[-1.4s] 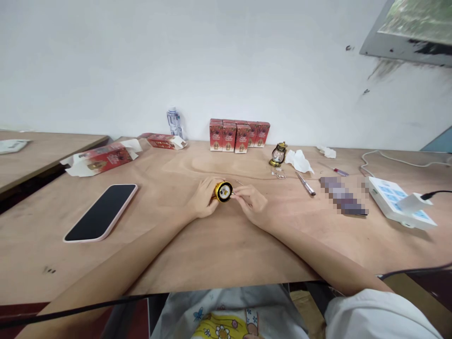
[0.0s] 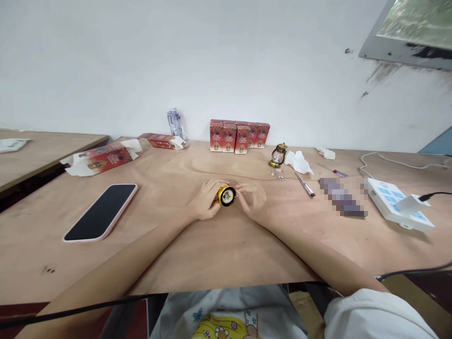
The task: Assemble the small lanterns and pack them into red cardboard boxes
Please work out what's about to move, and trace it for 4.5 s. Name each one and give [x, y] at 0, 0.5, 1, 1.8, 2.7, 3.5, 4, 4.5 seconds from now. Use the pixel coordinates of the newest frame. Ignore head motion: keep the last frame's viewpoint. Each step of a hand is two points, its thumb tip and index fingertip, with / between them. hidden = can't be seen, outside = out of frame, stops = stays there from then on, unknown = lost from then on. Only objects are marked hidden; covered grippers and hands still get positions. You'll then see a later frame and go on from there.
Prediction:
small gold lantern: [225, 196] [217, 184] [218, 185] [220, 186] [222, 189] stops
left hand: [219, 203]/[230, 189] [213, 191]/[219, 179] [214, 191]/[220, 181] [215, 193]/[222, 181] [216, 195]/[224, 183] stops
right hand: [240, 193]/[237, 192] [235, 198]/[226, 193] [233, 198]/[229, 197] [228, 201]/[227, 202] [232, 197]/[230, 198] [233, 198]/[231, 199] [237, 197]/[232, 199] [238, 195]/[232, 199]

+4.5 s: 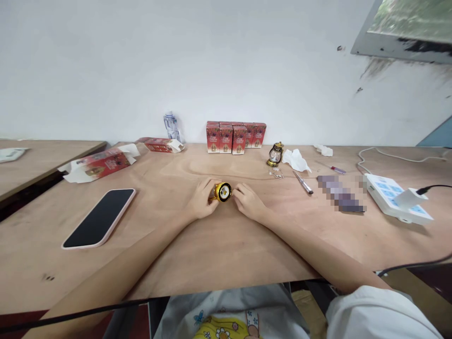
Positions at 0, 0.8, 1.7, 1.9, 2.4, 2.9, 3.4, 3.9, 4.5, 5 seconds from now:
right hand: [236, 196]/[231, 199] [238, 193]/[230, 195] [237, 195]/[231, 200] [237, 196]/[230, 200] [237, 195]/[230, 199] [237, 196]/[229, 198] [237, 195]/[233, 198] [236, 197]/[232, 199] [231, 203]/[223, 202] [243, 193]/[235, 186]

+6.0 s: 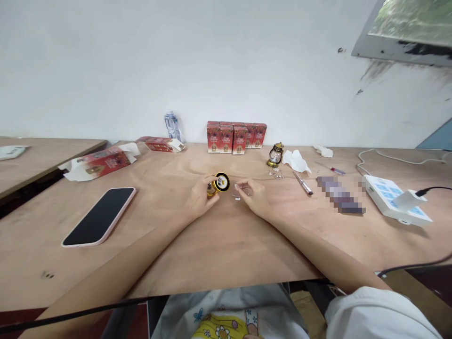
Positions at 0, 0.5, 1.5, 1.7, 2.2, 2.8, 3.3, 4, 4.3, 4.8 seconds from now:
small gold lantern: [218, 185] [222, 189] [223, 190] [223, 191] [224, 193] [228, 195] [224, 187] stops
white round battery cover: [237, 186] [228, 188] [229, 189] [229, 190] [229, 192] [231, 196] [227, 187] stops
left hand: [216, 192]/[217, 179] [220, 196]/[224, 184] [221, 198]/[224, 185] [221, 198]/[224, 186] [222, 201]/[227, 188] [221, 202]/[232, 198] [219, 196]/[228, 192] [219, 196]/[230, 191] [220, 195]/[227, 182] [217, 194]/[226, 180]
right hand: [238, 188]/[237, 187] [239, 194]/[232, 194] [234, 195]/[231, 196] [234, 196]/[231, 197] [233, 196]/[230, 198] [230, 199]/[235, 190] [236, 191]/[236, 192] [237, 197]/[237, 198] stops

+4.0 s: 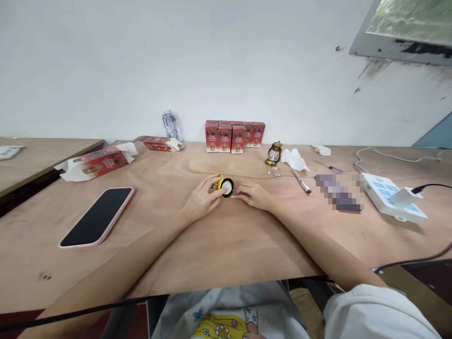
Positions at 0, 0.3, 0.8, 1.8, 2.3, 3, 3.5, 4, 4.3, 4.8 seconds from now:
small gold lantern: [223, 186] [223, 187] [223, 187] [223, 197] [223, 197] [223, 193] [217, 185] [211, 177] [209, 182] [211, 185]
white round battery cover: [227, 186] [227, 187] [226, 186] [232, 196] [232, 197] [231, 191] [220, 182] [207, 172] hidden hidden
left hand: [218, 196]/[229, 190] [218, 195]/[226, 181] [216, 194]/[225, 180] [220, 202]/[231, 187] [221, 202]/[232, 187] [223, 200]/[227, 183] [216, 193]/[216, 183] [212, 183]/[206, 172] [203, 182]/[198, 167] [201, 190]/[203, 177]
right hand: [236, 196]/[236, 197] [234, 197]/[236, 197] [233, 196]/[237, 198] [237, 194]/[230, 193] [235, 196]/[233, 196] [237, 195]/[229, 191] [239, 191]/[234, 180] [236, 192]/[237, 193] [239, 186]/[239, 189] [237, 186]/[236, 191]

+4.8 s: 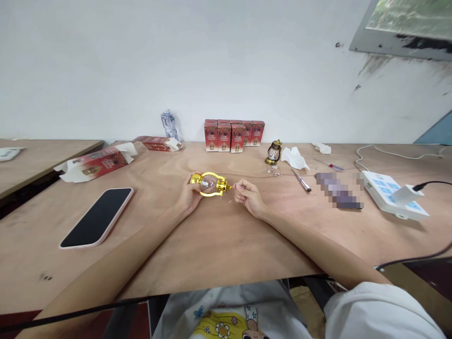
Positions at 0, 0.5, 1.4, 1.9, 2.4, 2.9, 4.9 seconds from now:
small gold lantern: [210, 185] [213, 187] [215, 192] [214, 192] [212, 189] [211, 183] [249, 174]
right hand: [236, 186]/[236, 190] [236, 186]/[237, 190] [231, 192]/[232, 191] [230, 193]/[230, 192] [230, 185]/[232, 188] [237, 181]/[241, 177] [247, 182]/[259, 163]

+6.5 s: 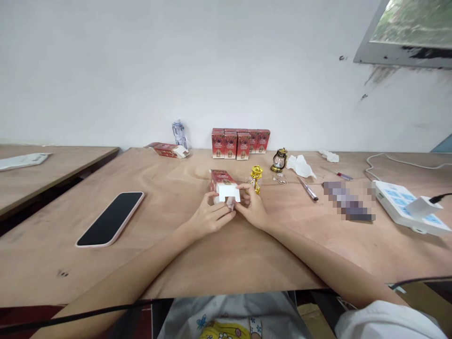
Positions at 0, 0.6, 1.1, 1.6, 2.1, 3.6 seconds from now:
open red cardboard box: [224, 186] [222, 183] [223, 183] [219, 182] [214, 184] [203, 191]
left hand: [230, 212]/[235, 214] [231, 212]/[230, 215] [235, 217]/[235, 218] [224, 206]/[232, 198] [229, 205]/[228, 200] [225, 200]/[226, 198]
right hand: [233, 203]/[237, 190] [235, 201]/[237, 189] [238, 200]/[232, 187] [246, 198]/[235, 192] [242, 201]/[231, 205] [240, 203]/[229, 208]

